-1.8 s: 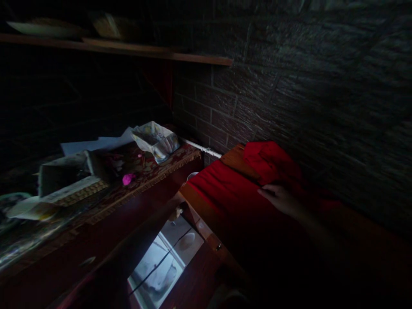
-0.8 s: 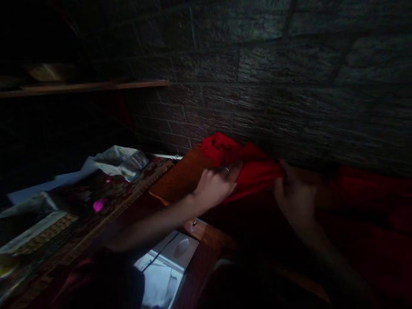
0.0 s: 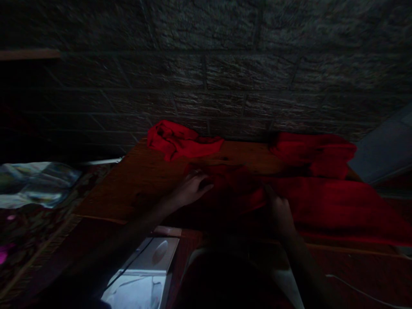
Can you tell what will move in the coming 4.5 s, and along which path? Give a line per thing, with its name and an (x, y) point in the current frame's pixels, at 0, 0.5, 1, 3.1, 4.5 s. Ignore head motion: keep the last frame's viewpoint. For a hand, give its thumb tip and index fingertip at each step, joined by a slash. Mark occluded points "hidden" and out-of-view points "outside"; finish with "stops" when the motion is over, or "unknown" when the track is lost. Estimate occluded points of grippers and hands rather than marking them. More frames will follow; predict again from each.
long red cloth: (257, 202) (269, 198) (259, 199) (232, 190) (214, 186)
left hand: (212, 183)/(210, 178) (208, 147)/(204, 153) (197, 173)/(198, 171) (199, 169)/(197, 165) (196, 170)/(197, 166)
right hand: (269, 202)/(262, 181) (281, 209)/(280, 187) (275, 215)/(261, 196) (240, 178)/(236, 163) (221, 171)/(216, 167)

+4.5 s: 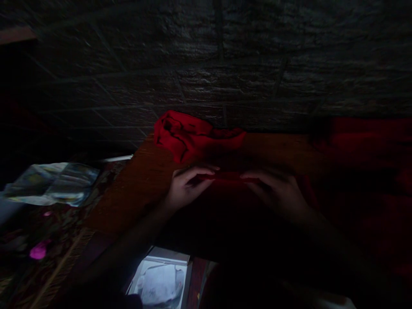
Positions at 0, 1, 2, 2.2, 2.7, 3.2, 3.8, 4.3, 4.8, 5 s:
long red cloth: (241, 206) (258, 220) (268, 214) (269, 213) (266, 211) (261, 208) (264, 206) (263, 210) (255, 211) (254, 212)
left hand: (214, 180)/(215, 175) (202, 194)/(207, 182) (194, 224)/(200, 204) (200, 227)/(208, 205) (223, 201)/(224, 189) (213, 185)/(212, 179) (221, 183)/(219, 183) (219, 186)/(216, 176) (217, 186)/(216, 179) (217, 186)/(217, 181)
right hand: (249, 183)/(242, 178) (254, 186)/(248, 177) (301, 208)/(299, 206) (305, 212)/(302, 212) (299, 202)/(292, 202) unknown

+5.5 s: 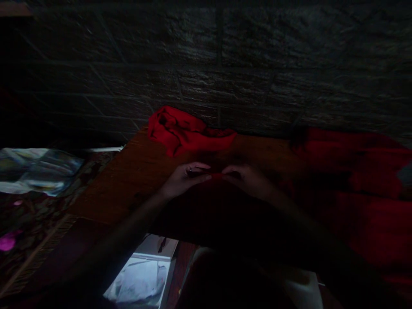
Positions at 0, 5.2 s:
long red cloth: (235, 206) (118, 201)
left hand: (210, 178)/(210, 169) outside

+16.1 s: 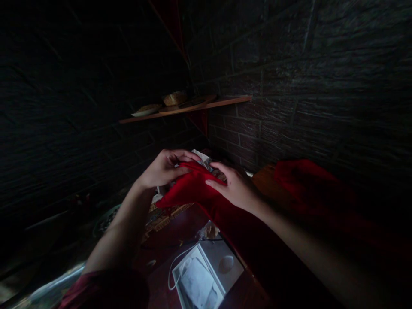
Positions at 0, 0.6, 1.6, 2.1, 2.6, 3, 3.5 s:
long red cloth: (241, 227) (244, 230) (243, 231) (242, 235) (240, 231) (234, 225) (222, 213)
left hand: (195, 171)/(201, 162) (199, 168)/(203, 161) (174, 171)/(174, 153) unknown
right hand: (208, 182)/(207, 167) (203, 177)/(209, 185) (207, 153)/(208, 158) (189, 142)/(193, 139) (177, 135)/(183, 132) (191, 119)/(200, 129) (187, 118)/(193, 127)

